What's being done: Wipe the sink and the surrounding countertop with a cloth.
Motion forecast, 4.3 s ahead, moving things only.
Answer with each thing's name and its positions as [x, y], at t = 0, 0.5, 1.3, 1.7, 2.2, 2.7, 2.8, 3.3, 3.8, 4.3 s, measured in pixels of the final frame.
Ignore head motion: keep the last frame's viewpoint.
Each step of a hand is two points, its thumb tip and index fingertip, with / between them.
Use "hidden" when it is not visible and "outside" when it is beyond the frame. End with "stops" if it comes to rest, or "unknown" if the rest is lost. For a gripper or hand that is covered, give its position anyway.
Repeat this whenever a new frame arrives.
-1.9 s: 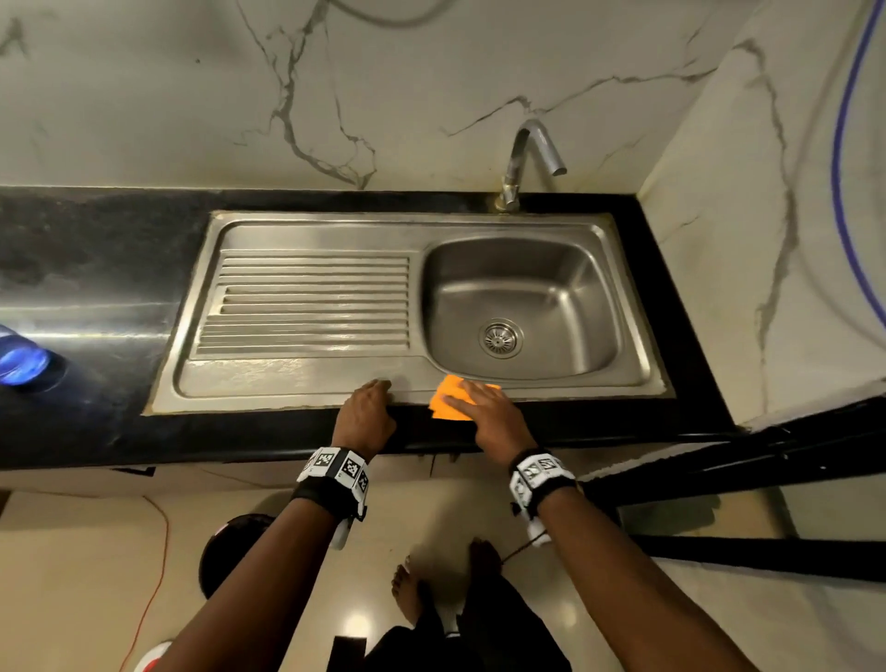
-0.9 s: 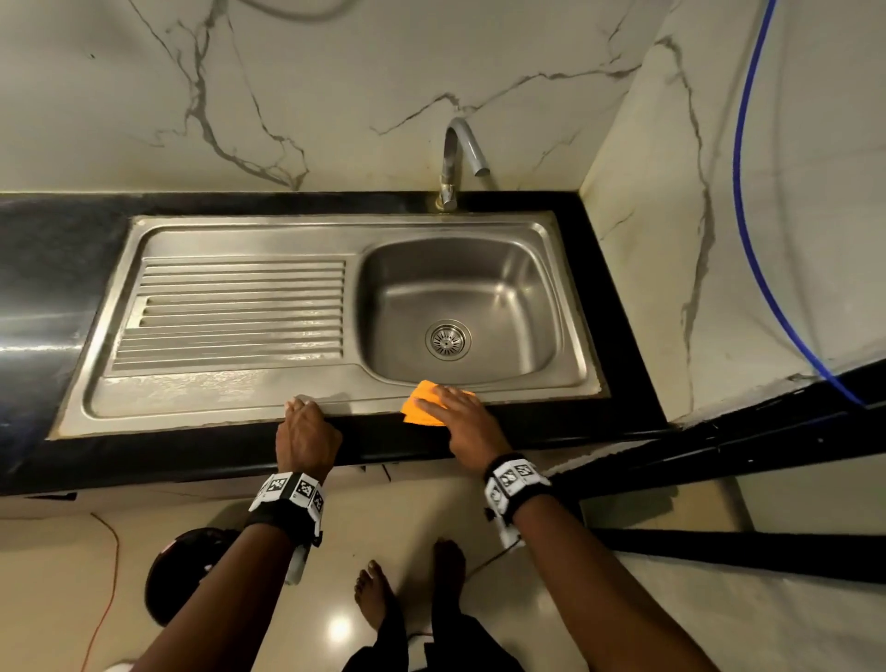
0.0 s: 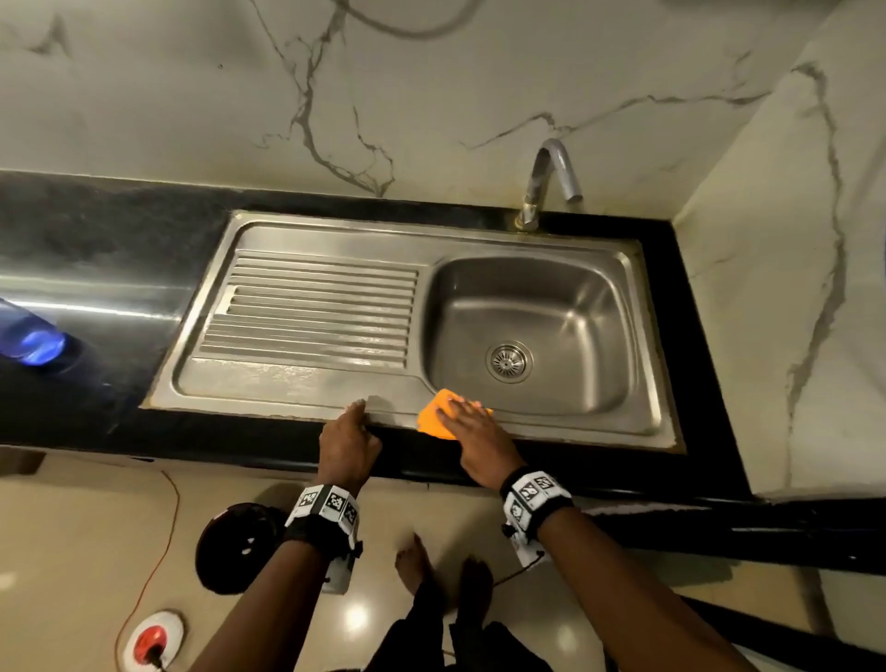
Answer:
orange cloth: [448, 413] [326, 380] [424, 392] [486, 412] [656, 428] [642, 440] [674, 444] [706, 458] [698, 442] [699, 438]
left hand: [368, 438]/[369, 408] [310, 417]/[309, 394] [396, 398]/[390, 391] [403, 397]/[398, 390] [487, 417]/[436, 396] [493, 422]/[445, 406] [493, 422]/[446, 404] [492, 423]/[445, 403] [489, 423]/[443, 403] [480, 424]/[435, 401]
right hand: [473, 448]/[439, 410] [315, 409]/[304, 381] [441, 420]/[403, 392] [510, 440]/[467, 415] [654, 467]/[628, 442] [664, 480]/[624, 436] [701, 486]/[657, 439] [705, 504]/[707, 457] [707, 488]/[707, 440] [690, 476]/[699, 430]

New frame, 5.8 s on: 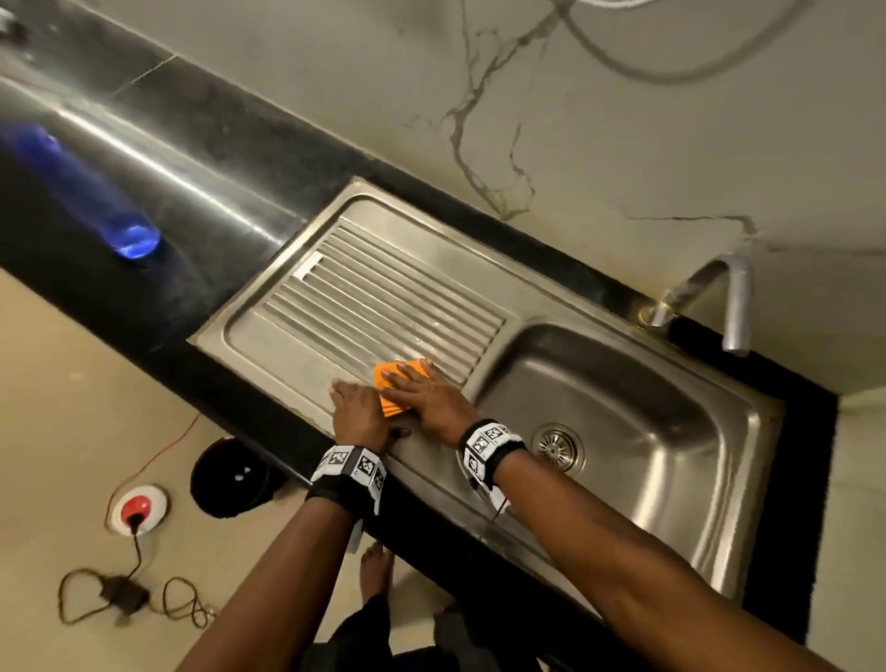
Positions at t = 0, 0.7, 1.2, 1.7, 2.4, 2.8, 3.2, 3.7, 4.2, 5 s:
orange cloth: [400, 384] [430, 403] [451, 390] [453, 403] [482, 390] [442, 333] [505, 365] [495, 336] [468, 291] [480, 265]
left hand: [406, 428]/[357, 398] [399, 427]/[365, 396] [370, 411]/[369, 402] [411, 441]/[367, 395] [418, 395]/[365, 335] [412, 392]/[364, 337] [400, 382]/[365, 337] [399, 377]/[373, 340] [388, 369]/[375, 341] [472, 363]/[429, 302]
right hand: [402, 408]/[380, 389] [455, 424]/[409, 404] [487, 405]/[439, 381] [482, 424]/[438, 408] [517, 416]/[466, 395] [473, 356]/[425, 334] [530, 380]/[492, 368] [528, 365]/[477, 338] [496, 308]/[456, 288] [496, 283]/[467, 255]

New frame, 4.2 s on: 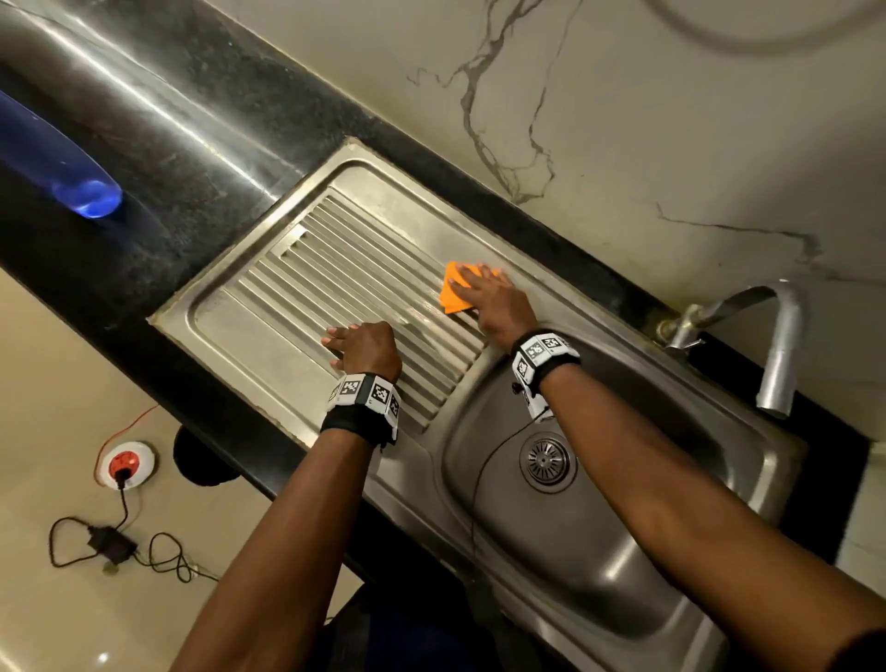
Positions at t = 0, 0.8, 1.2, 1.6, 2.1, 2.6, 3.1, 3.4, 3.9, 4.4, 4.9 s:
orange cloth: [465, 287] [480, 261] [522, 304] [580, 339] [497, 224] [603, 296] [502, 224] [519, 231] [608, 279] [540, 247] [622, 318]
left hand: [368, 369]/[357, 335] [461, 371]/[421, 296] [450, 379]/[432, 296] [447, 378]/[432, 294] [444, 376]/[432, 295] [446, 377]/[432, 295] [440, 366]/[433, 293] [445, 376]/[431, 293] stops
right hand: [496, 309]/[453, 282] [497, 284]/[467, 248] [550, 334]/[503, 303] [597, 372]/[564, 336] [520, 243]/[483, 218] [623, 325]/[596, 282] [521, 236]/[506, 215] [525, 242]/[520, 236] [609, 299]/[609, 293] [540, 257]/[536, 240] [610, 340]/[621, 322]

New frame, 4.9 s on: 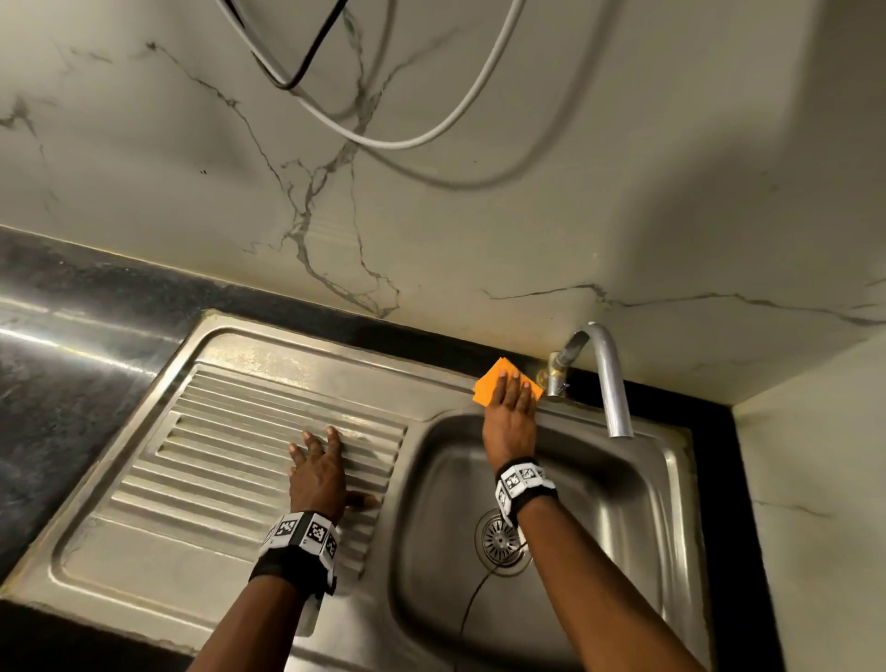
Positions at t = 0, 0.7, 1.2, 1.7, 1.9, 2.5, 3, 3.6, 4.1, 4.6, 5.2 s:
orange cloth: [504, 384] [411, 433] [402, 401] [409, 441] [391, 506] [432, 636] [428, 441] [381, 567] [450, 668] outside outside
left hand: [372, 501]/[326, 426] [368, 503]/[329, 427] [355, 493]/[328, 425] [369, 507]/[328, 427] [358, 507]/[331, 428] [361, 563]/[336, 483] [349, 580]/[341, 488] stops
right hand: [501, 408]/[506, 386] [422, 462]/[407, 438] [428, 429]/[389, 401] [430, 476]/[393, 440] [416, 526]/[374, 502] [447, 631]/[415, 617] [442, 479]/[418, 432] [389, 606]/[400, 546] outside outside outside

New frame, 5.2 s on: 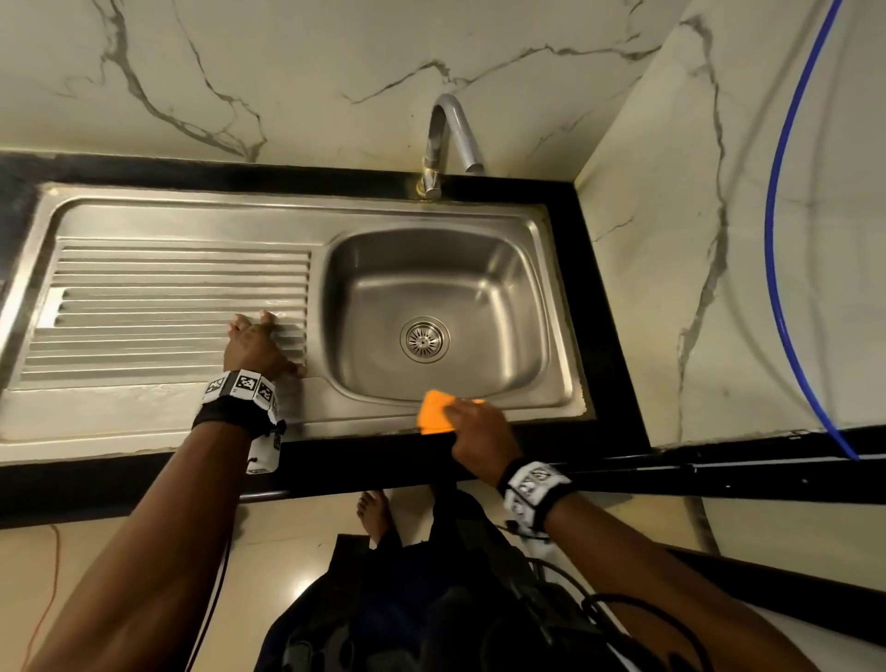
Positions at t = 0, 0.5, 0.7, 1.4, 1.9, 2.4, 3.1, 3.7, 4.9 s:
orange cloth: [443, 412] [333, 373] [333, 370] [514, 380] [497, 390] [362, 388] [399, 390] [494, 384] [370, 389]
left hand: [301, 373]/[262, 317] [297, 345]/[290, 320] [296, 347]/[289, 314] [311, 353]/[290, 320] [312, 354]/[289, 316] [313, 353]/[290, 316] [314, 360]/[292, 314] stops
right hand: [466, 447]/[450, 431] [346, 395]/[337, 370] [338, 381]/[333, 368] [521, 372]/[516, 371] [515, 385]/[514, 380] [377, 394]/[381, 394] [427, 388]/[416, 400] [491, 390]/[515, 380] [391, 385]/[390, 390]

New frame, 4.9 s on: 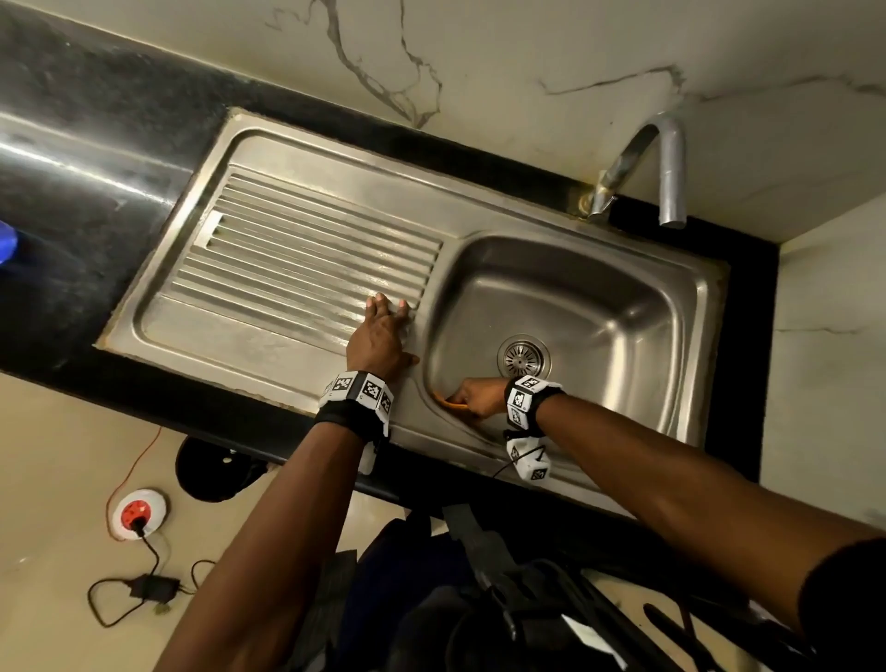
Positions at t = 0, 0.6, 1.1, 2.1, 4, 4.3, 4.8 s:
orange cloth: [453, 405] [584, 453] [557, 455] [486, 263] [486, 294] [471, 265] [431, 365]
right hand: [475, 408]/[472, 415] [589, 450]/[609, 459] [546, 450]/[593, 451] [491, 253]/[479, 254] [477, 284]/[473, 290] [453, 290]/[475, 265] [444, 384]/[438, 376]

